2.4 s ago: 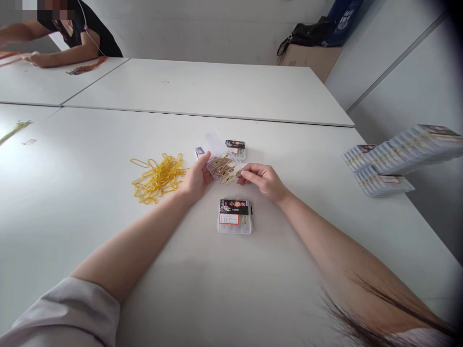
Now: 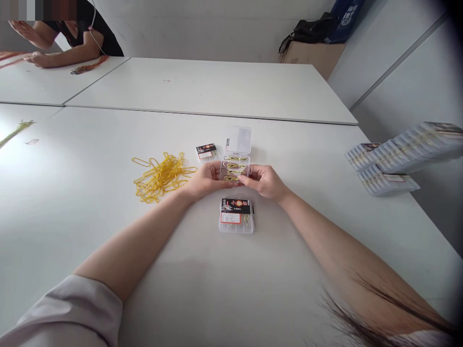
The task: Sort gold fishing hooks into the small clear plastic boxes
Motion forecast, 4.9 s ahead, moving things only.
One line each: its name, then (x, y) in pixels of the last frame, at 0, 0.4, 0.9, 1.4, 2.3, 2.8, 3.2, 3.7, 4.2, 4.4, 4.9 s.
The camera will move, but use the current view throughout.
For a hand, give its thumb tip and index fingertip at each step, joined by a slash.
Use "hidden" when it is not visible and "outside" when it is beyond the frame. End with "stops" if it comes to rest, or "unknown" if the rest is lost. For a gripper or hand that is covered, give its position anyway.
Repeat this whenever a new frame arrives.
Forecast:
open clear plastic box of hooks: (235, 164) (236, 164) (248, 168) (247, 173) stops
gold fishing hook rig with yellow line: hidden hidden hidden hidden hidden hidden hidden hidden (257, 172) (275, 158) (285, 142)
left hand: (237, 187)/(241, 172) (237, 187)/(241, 173) (237, 184)/(229, 143) (238, 189)/(242, 163) (240, 193)/(243, 169) (239, 192)/(243, 170) (240, 181)/(240, 180) (243, 184)/(240, 183) (239, 181)/(237, 183) (240, 182)/(236, 183) (238, 173)/(234, 175)
right hand: (237, 177)/(236, 180) (235, 179)/(237, 182) (244, 180)/(254, 185) (249, 180)/(266, 188) (255, 184)/(258, 189) (255, 184)/(257, 189) (262, 179)/(263, 184) (256, 180)/(255, 185) (267, 170)/(261, 175) (287, 147)/(282, 152) (285, 136)/(287, 142)

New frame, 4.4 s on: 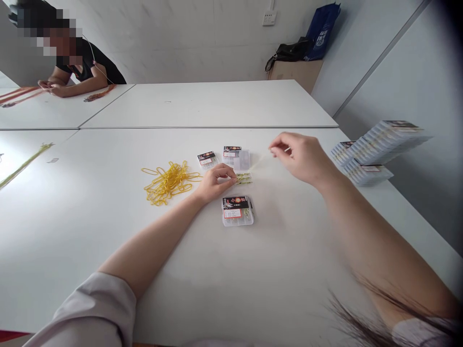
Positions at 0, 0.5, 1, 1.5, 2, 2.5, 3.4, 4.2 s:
gold fishing hook rig with yellow line: (265, 158) (270, 144) (238, 174) (241, 172) (240, 175) (239, 174) (249, 168) (282, 171)
left hand: (238, 181)/(235, 183) (236, 174)/(232, 176) (236, 174)/(236, 177) (241, 183)/(238, 180) (242, 180)/(239, 178) (237, 174)/(236, 176) (244, 172)/(239, 176) (292, 166)/(276, 174)
right hand: (274, 148)/(270, 153) (270, 139)/(272, 144) (240, 174)/(244, 180) (244, 170)/(247, 176) (241, 174)/(244, 180) (243, 175)/(246, 180) (283, 157)/(285, 163) (287, 145)/(272, 154)

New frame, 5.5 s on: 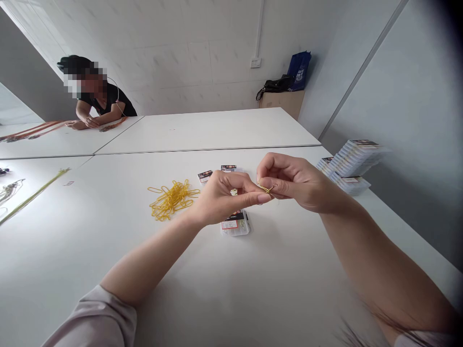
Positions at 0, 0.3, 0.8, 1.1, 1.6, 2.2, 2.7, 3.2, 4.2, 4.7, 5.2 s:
gold fishing hook rig with yellow line: (266, 190) (269, 195) (268, 197) (271, 189) (263, 183) (255, 182) (244, 164) (246, 171) (249, 169) (251, 168) (246, 169)
left hand: (273, 197)/(262, 204) (273, 197)/(267, 204) (278, 206)/(263, 209) (277, 198)/(262, 202) (266, 189)/(260, 191) (260, 185)/(251, 192) (237, 168)/(230, 174) (242, 172)/(235, 178) (253, 164)/(252, 170) (256, 166)/(256, 171) (252, 163)/(250, 168)
right hand: (261, 179)/(268, 186) (272, 183)/(259, 185) (269, 187)/(268, 195) (269, 188)/(275, 192) (266, 178)/(270, 188) (258, 184)/(262, 189) (283, 167)/(290, 168) (270, 171)/(271, 177) (259, 166)/(260, 170) (255, 169)/(253, 171) (257, 168)/(255, 166)

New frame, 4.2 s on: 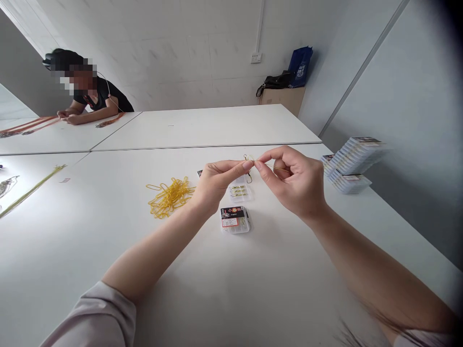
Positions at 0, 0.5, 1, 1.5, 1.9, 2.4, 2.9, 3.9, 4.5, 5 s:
left hand: (253, 162)/(252, 168) (256, 164)/(256, 168) (252, 160)/(250, 166) (257, 166)/(255, 169) (256, 167)/(257, 170) (253, 163)/(250, 169) (252, 161)/(251, 166) (254, 167)/(251, 175) stops
right hand: (259, 164)/(260, 167) (255, 167)/(253, 168) (257, 165)/(255, 164) (259, 165)/(261, 167) (259, 166)/(254, 171) (258, 167)/(247, 162) (253, 168)/(256, 173) (261, 173)/(258, 179) (263, 167)/(251, 166) (262, 166)/(254, 166)

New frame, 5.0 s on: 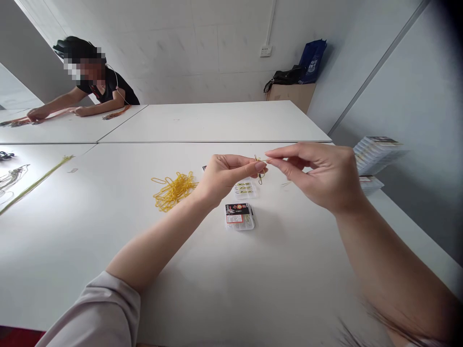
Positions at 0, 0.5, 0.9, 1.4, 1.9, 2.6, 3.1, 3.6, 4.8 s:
gold fishing hook rig with yellow line: (260, 168) (262, 166) (260, 170) (263, 166) (260, 162) (259, 160) (251, 161) (263, 169) (264, 170)
left hand: (269, 163)/(264, 170) (267, 160)/(266, 166) (269, 165)/(264, 172) (270, 161)/(267, 168) (266, 157)/(265, 161) (264, 154)/(263, 159) (258, 149)/(255, 162) (269, 160)/(267, 171) (271, 162)/(270, 171)
right hand: (275, 161)/(267, 160) (270, 160)/(268, 166) (270, 157)/(260, 155) (272, 156)/(275, 163) (268, 159)/(260, 163) (256, 170)/(260, 174) (274, 158)/(276, 160) (268, 164)/(269, 165) (275, 151)/(281, 156)

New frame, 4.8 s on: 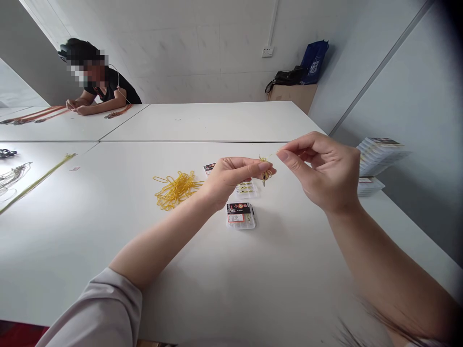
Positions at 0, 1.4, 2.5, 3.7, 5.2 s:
gold fishing hook rig with yellow line: (265, 171) (262, 170) (267, 194) (257, 194) (259, 194)
left hand: (272, 162)/(271, 172) (271, 167)/(266, 167) (271, 196)/(271, 176) (262, 196)/(265, 179) (263, 194)/(273, 186)
right hand: (276, 152)/(281, 157) (265, 171)/(271, 165) (272, 200)/(261, 189) (267, 202)/(251, 186) (266, 191)/(260, 191)

